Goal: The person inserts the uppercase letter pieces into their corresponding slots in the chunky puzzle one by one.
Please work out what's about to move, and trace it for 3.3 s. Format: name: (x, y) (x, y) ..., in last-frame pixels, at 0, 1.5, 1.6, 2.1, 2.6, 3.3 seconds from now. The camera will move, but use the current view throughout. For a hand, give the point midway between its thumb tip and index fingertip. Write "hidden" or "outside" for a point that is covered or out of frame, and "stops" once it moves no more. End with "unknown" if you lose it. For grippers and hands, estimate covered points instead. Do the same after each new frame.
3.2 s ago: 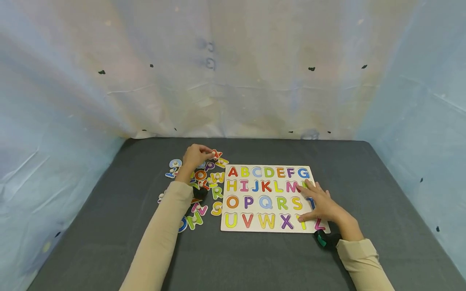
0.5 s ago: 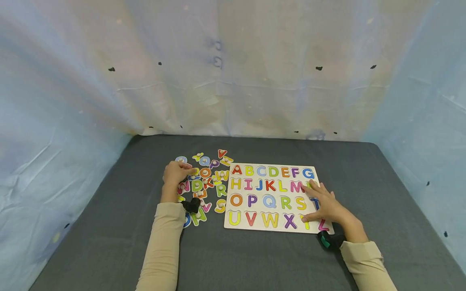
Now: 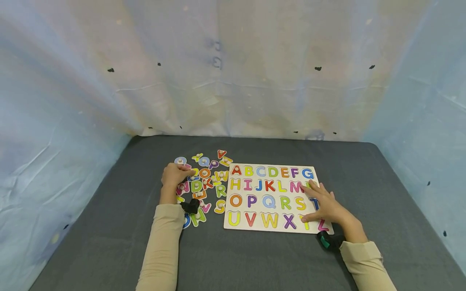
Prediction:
yellow letter B piece: (194, 172) (234, 166) (238, 166) (247, 170) stops
left hand: (187, 172) (231, 164) (235, 165) (244, 169) (246, 169) (238, 163)

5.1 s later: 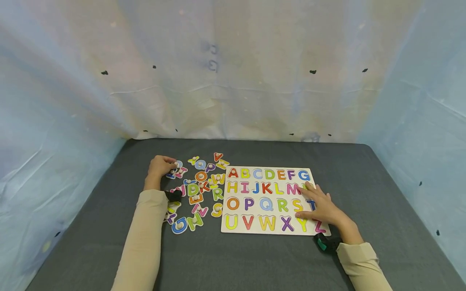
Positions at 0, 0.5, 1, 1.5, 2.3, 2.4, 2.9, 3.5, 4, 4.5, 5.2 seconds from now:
light blue letter C piece: (178, 164) (179, 161) (201, 160) (231, 162) (258, 173) stops
left hand: (171, 163) (173, 160) (196, 159) (225, 163) (252, 171) (253, 172) (255, 173) (255, 174) (251, 173) (224, 175) (189, 167)

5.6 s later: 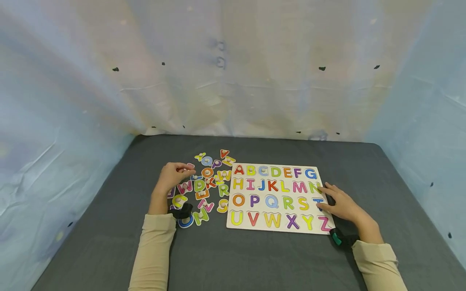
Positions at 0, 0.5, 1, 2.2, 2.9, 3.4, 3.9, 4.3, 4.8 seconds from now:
green letter D piece: (199, 186) (200, 185) (200, 186) (218, 179) (251, 175) (270, 172) (276, 172) stops
left hand: (191, 171) (196, 185) (195, 186) (214, 179) (249, 176) (267, 173) (273, 170) (273, 172) (269, 170)

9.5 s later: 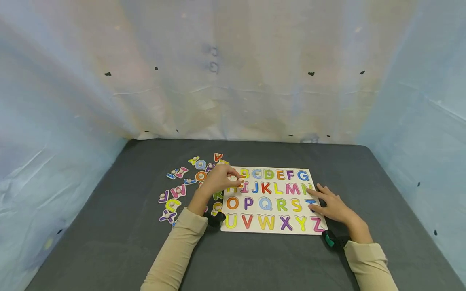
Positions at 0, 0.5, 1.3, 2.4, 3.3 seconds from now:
orange letter E piece: (241, 182) (266, 179) (281, 174) stops
left hand: (239, 182) (265, 180) (280, 174) (278, 175) (274, 171)

